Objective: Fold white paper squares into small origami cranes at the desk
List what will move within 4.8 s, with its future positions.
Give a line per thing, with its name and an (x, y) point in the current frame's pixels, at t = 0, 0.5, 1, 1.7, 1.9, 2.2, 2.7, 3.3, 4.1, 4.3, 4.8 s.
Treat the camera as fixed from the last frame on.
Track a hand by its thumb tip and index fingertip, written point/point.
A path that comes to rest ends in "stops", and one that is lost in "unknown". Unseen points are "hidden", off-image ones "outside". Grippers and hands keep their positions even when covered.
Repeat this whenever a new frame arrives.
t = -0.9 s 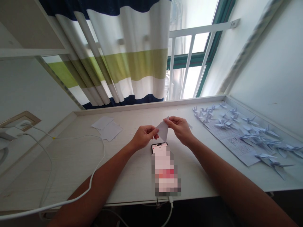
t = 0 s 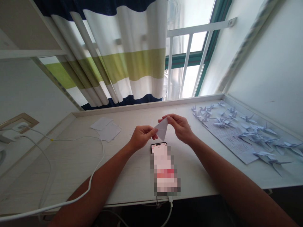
right hand: (167, 117)/(163, 118) (165, 119)/(165, 122) (166, 118)/(165, 121) (166, 117)/(163, 119) (167, 117)/(163, 119) (168, 117)/(163, 119) (171, 114)/(167, 117) (164, 119)/(163, 125) (168, 115)/(165, 119) (169, 114)/(165, 118) (166, 117)/(162, 123)

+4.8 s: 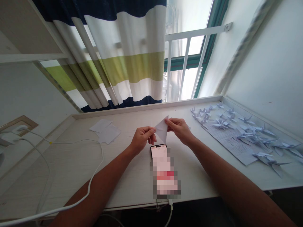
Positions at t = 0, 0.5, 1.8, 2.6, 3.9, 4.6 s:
white origami paper square: (162, 129) (161, 127) (156, 124) (154, 126) (148, 133) (158, 137)
left hand: (157, 128)/(157, 135) (156, 127)/(157, 133) (151, 124)/(152, 129) (149, 122)/(149, 129) (146, 119)/(145, 120) (156, 125)/(156, 126)
right hand: (165, 118)/(162, 124) (163, 123)/(161, 129) (158, 133)/(160, 137) (157, 134)/(159, 138) (157, 142)/(163, 148) (158, 130)/(158, 134)

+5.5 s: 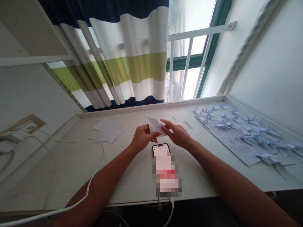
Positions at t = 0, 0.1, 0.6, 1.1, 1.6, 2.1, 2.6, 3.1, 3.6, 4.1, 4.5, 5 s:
white origami paper square: (156, 127) (157, 126) (159, 124) (160, 129) (159, 129) (158, 128) (159, 126) (159, 126) (159, 124) (158, 125) (159, 129) (161, 131)
left hand: (162, 132)/(159, 131) (161, 132)/(159, 131) (155, 126)/(155, 129) (151, 126)/(155, 125) (153, 123)/(154, 122) (152, 121)/(153, 122) (152, 122)/(153, 121) (155, 125)/(155, 122) (156, 126)/(150, 118) (156, 126)/(153, 125) (155, 127)/(153, 126) (156, 128)/(157, 130)
right hand: (163, 129)/(159, 120) (164, 127)/(161, 118) (164, 123)/(163, 124) (169, 122)/(167, 125) (165, 123)/(166, 121) (165, 123)/(163, 122) (165, 125)/(162, 121) (166, 125)/(163, 122) (165, 124)/(171, 123) (164, 125)/(163, 122) (166, 125)/(165, 125) (164, 126)/(170, 126)

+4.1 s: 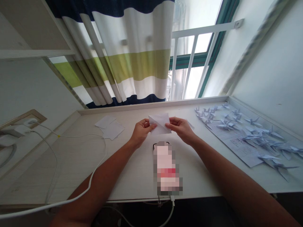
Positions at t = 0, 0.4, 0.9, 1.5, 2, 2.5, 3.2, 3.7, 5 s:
white origami paper square: (160, 124) (161, 127) (163, 130) (161, 129) (162, 132) (162, 134) stops
left hand: (158, 125)/(155, 123) (157, 125)/(154, 125) (158, 127)/(159, 128) (160, 128)/(160, 127) (161, 128)/(160, 128) (161, 129)/(160, 132) (163, 130)/(161, 132) (161, 129)/(159, 130) (161, 129)/(160, 132)
right hand: (166, 124)/(165, 120) (168, 123)/(167, 124) (167, 124)/(172, 125) (163, 128)/(164, 126) (162, 127)/(161, 129) (162, 128)/(162, 129) (162, 128)/(163, 132) (163, 127)/(166, 133) (163, 128)/(165, 134)

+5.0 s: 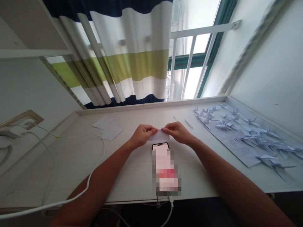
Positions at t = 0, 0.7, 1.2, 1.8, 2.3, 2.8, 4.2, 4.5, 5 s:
white origami paper square: (159, 135) (158, 133) (160, 118) (157, 121) (158, 123) (156, 125) (159, 123) stops
left hand: (159, 129)/(159, 132) (156, 123)/(158, 124) (153, 119)/(155, 122) (155, 122)/(151, 119) (157, 124)/(155, 123) (156, 123)/(157, 123) (156, 125)/(155, 120) (156, 125)/(154, 120) (153, 123)/(153, 119)
right hand: (161, 128)/(164, 134) (163, 127)/(163, 134) (167, 119)/(162, 118) (159, 127)/(153, 124) (161, 124)/(155, 124) (162, 125)/(158, 121) (166, 124)/(164, 120) stops

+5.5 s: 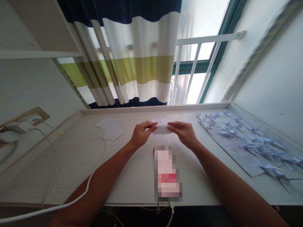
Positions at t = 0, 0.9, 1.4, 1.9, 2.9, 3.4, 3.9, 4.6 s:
white origami paper square: (161, 126) (161, 130) (162, 131) (162, 133) (163, 135) (162, 137) (163, 141) (162, 137)
left hand: (158, 127)/(158, 123) (157, 126)/(157, 126) (158, 127)/(157, 126) (159, 128)/(157, 130) (160, 132)/(158, 132) (161, 133)/(161, 134) (164, 137)/(164, 137) (162, 133)/(161, 134)
right hand: (168, 127)/(167, 124) (166, 127)/(167, 127) (167, 127)/(167, 127) (168, 126)/(167, 130) (166, 132)/(168, 135) (165, 134)/(166, 137) stops

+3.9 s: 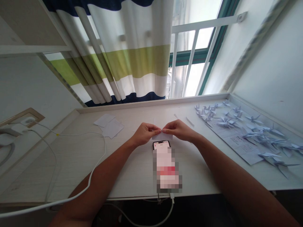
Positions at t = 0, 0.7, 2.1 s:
white origami paper square: (162, 136) (160, 132) (160, 128)
left hand: (163, 131)/(162, 131) (161, 127)/(159, 128) (159, 125)/(158, 124)
right hand: (163, 130)/(163, 132) (163, 128)/(164, 131) (163, 125)/(163, 125)

